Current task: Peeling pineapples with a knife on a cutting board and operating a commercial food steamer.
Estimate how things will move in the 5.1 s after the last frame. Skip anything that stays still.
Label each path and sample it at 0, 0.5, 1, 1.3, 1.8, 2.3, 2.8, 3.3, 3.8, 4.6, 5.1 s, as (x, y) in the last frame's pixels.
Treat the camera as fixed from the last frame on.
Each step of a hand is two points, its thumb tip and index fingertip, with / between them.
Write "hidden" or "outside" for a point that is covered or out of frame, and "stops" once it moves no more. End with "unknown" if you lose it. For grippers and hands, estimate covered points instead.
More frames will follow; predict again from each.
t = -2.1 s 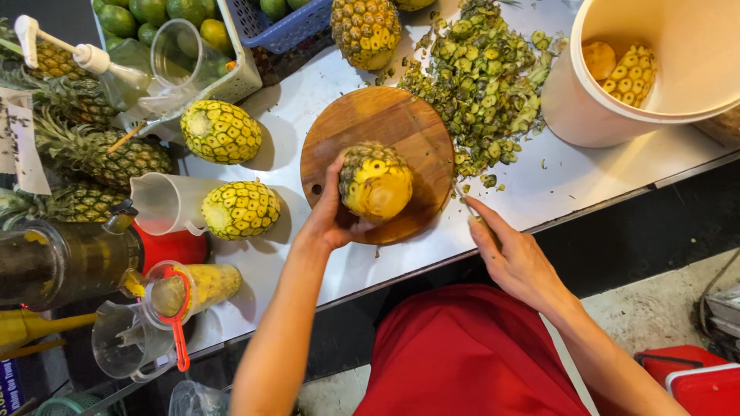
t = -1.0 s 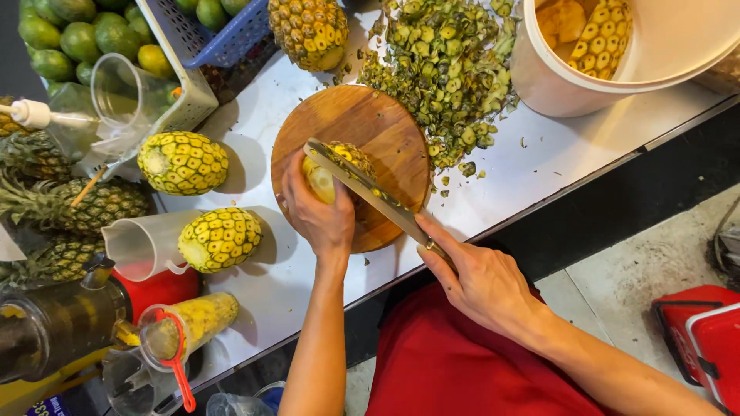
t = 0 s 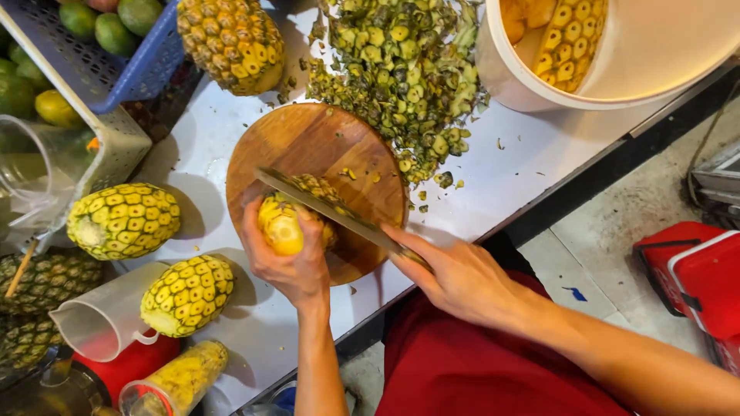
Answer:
partly peeled pineapple: (297, 215) (299, 217) (306, 218) (305, 232) (306, 221) (305, 219) (303, 226) (304, 224) stops
long kitchen knife: (340, 215) (320, 193) (358, 211) (362, 204) (356, 241) (358, 233) (327, 196) (363, 197) (354, 245) (364, 231) (337, 191)
left hand: (307, 212)/(263, 201) (301, 211)/(261, 199) (304, 218)/(265, 201) (300, 235)/(264, 205) (318, 219)/(266, 204) (317, 218)/(266, 201) (310, 220)/(264, 202) (314, 233)/(273, 194) (325, 222)/(269, 197) stops
right hand: (400, 262)/(387, 221) (381, 240)/(372, 209) (403, 254)/(394, 233) (400, 234)/(394, 224) (419, 301)/(408, 249) (413, 280)/(399, 238) (379, 239)/(369, 207) (406, 230)/(400, 215) (418, 308)/(405, 253) (412, 275)/(397, 233) (386, 229)/(378, 206)

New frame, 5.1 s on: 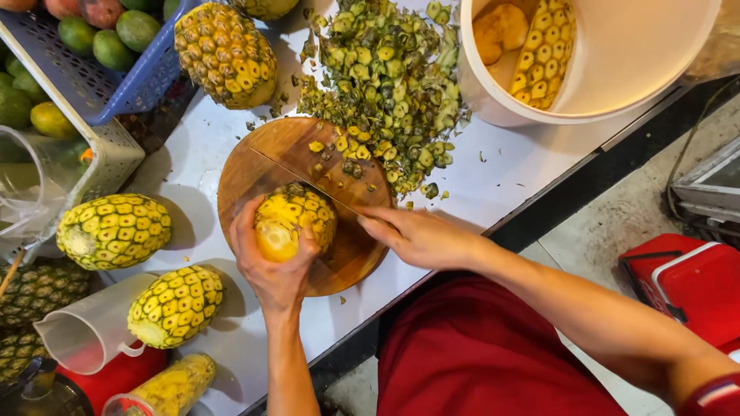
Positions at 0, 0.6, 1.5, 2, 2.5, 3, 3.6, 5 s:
partly peeled pineapple: (294, 223) (297, 236) (297, 229) (298, 225) (299, 230) (298, 239) (297, 226) (304, 239)
long kitchen knife: (321, 192) (354, 194) (292, 220) (332, 220) (346, 213) (343, 222) (297, 217) (348, 217)
left hand: (306, 226)/(260, 198) (312, 251)/(266, 205) (319, 234)/(261, 208) (318, 232)/(263, 204) (318, 243)/(269, 208) (322, 256)/(263, 201) (323, 239)/(262, 207) (330, 260)/(276, 199)
right hand: (370, 227)/(362, 206) (395, 245)/(389, 219) (365, 271)/(354, 226) (398, 269)/(385, 229) (389, 248)/(375, 220) (394, 261)/(382, 225) (373, 268)/(357, 225) (393, 259)/(385, 226)

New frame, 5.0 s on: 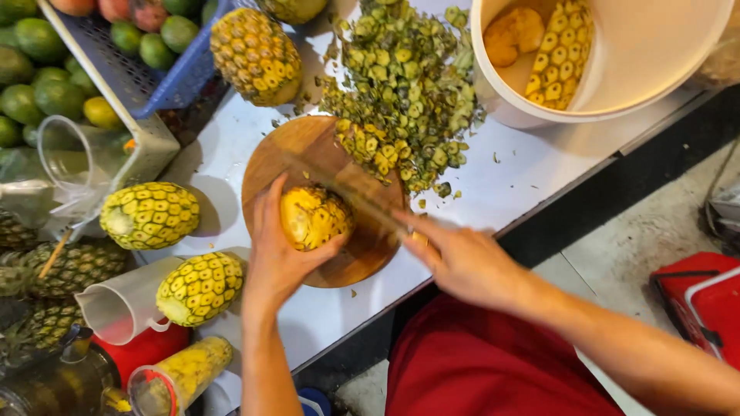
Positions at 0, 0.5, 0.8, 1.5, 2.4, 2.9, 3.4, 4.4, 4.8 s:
long kitchen knife: (356, 199) (330, 215) (356, 225) (363, 212) (350, 205) (325, 213) (324, 195) (354, 194) (368, 161)
left hand: (338, 240)/(289, 178) (342, 224)/(287, 184) (338, 229)/(282, 182) (335, 228)/(283, 184) (343, 233)/(284, 177) (343, 227)/(287, 187) (336, 226)/(281, 184) (337, 238)/(296, 184) (332, 244)/(275, 180)
right hand: (398, 239)/(392, 210) (391, 268)/(378, 222) (412, 272)/(396, 227) (408, 253)/(397, 218) (399, 247)/(390, 214) (385, 264)/(376, 217) (388, 245)/(375, 210) (390, 228)/(386, 215) (409, 216)/(404, 188)

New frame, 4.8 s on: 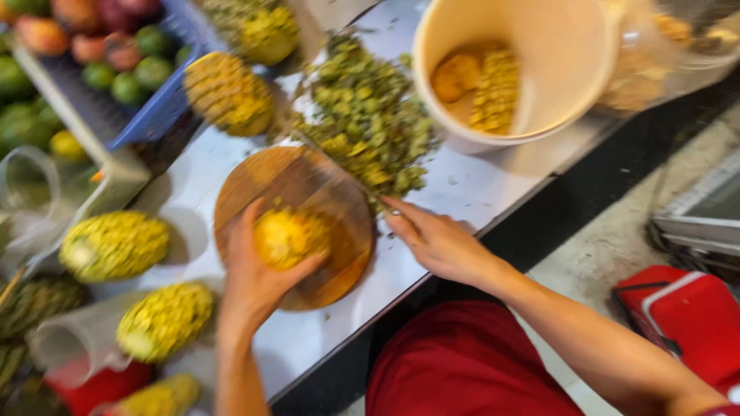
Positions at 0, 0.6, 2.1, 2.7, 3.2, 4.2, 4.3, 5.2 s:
partly peeled pineapple: (291, 238) (300, 223) (299, 229) (304, 237) stops
long kitchen knife: (350, 177) (336, 244) (351, 225) (337, 215) (325, 235) (351, 231) (347, 228) (342, 248)
left hand: (319, 259)/(262, 199) (323, 241)/(274, 199) (321, 243)/(271, 203) (330, 258)/(273, 204) (327, 251)/(269, 206) (320, 252)/(272, 210) (321, 253)/(273, 210) (323, 255)/(267, 213)
right hand: (392, 226)/(386, 201) (396, 292)/(383, 246) (402, 259)/(391, 243) (385, 256)/(376, 226) (387, 287)/(375, 244) (396, 266)/(383, 248) (396, 266)/(382, 249) (398, 298)/(385, 256)

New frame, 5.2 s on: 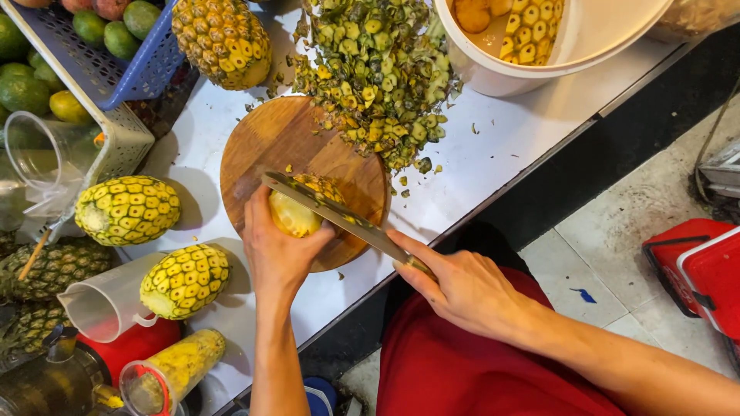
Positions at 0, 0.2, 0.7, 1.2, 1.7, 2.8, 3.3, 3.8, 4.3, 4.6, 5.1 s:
partly peeled pineapple: (305, 205) (299, 209) (300, 207) (301, 211) (308, 217) (300, 216) (299, 215) (299, 215) (291, 219) (301, 221) (309, 225)
long kitchen knife: (345, 218) (297, 188) (345, 207) (339, 196) (336, 193) (321, 211) (350, 215) (360, 225) (355, 218) (353, 209) (345, 188)
left hand: (326, 226)/(268, 181) (325, 221)/(274, 187) (323, 224)/(274, 179) (320, 228)/(274, 183) (322, 236)/(281, 187) (326, 230)/(269, 190) (323, 230)/(273, 189) (323, 233)/(270, 190) (311, 235)/(260, 193) (320, 242)/(269, 196) (326, 260)/(293, 193)
right hand: (402, 271)/(390, 228) (362, 239)/(351, 206) (388, 245)/(376, 214) (392, 234)/(379, 216) (371, 222)/(369, 214) (374, 255)/(362, 216) (404, 267)/(392, 233) (409, 264)/(395, 233) (411, 265)/(399, 240) (392, 245)/(383, 227) (392, 232)/(379, 199)

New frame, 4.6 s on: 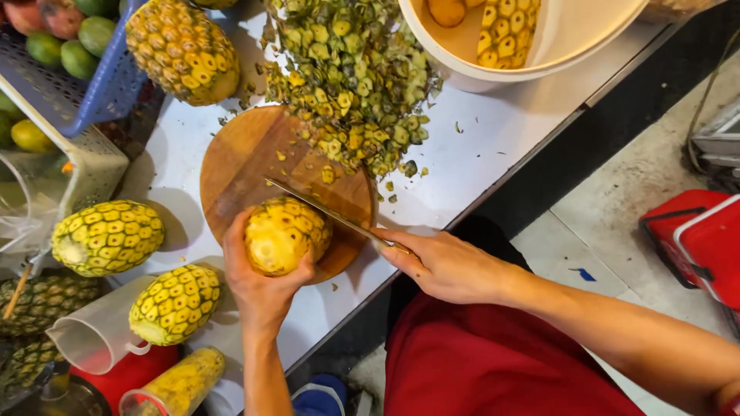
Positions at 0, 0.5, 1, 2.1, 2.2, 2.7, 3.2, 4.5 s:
long kitchen knife: (340, 218) (328, 199) (336, 244) (299, 208) (302, 208) (340, 221) (314, 219) (314, 213)
left hand: (309, 255)/(250, 211) (315, 273)/(274, 208) (320, 253)/(259, 214) (314, 252)/(260, 211) (312, 252)/(260, 211) (315, 256)/(264, 212) (313, 252)/(247, 206) (306, 250)/(255, 211)
right hand: (381, 254)/(373, 233) (380, 241)/(366, 206) (394, 291)/(378, 239) (367, 252)/(353, 218) (360, 250)/(347, 217) (388, 256)/(379, 240) (373, 261)/(364, 227) (374, 250)/(362, 226)

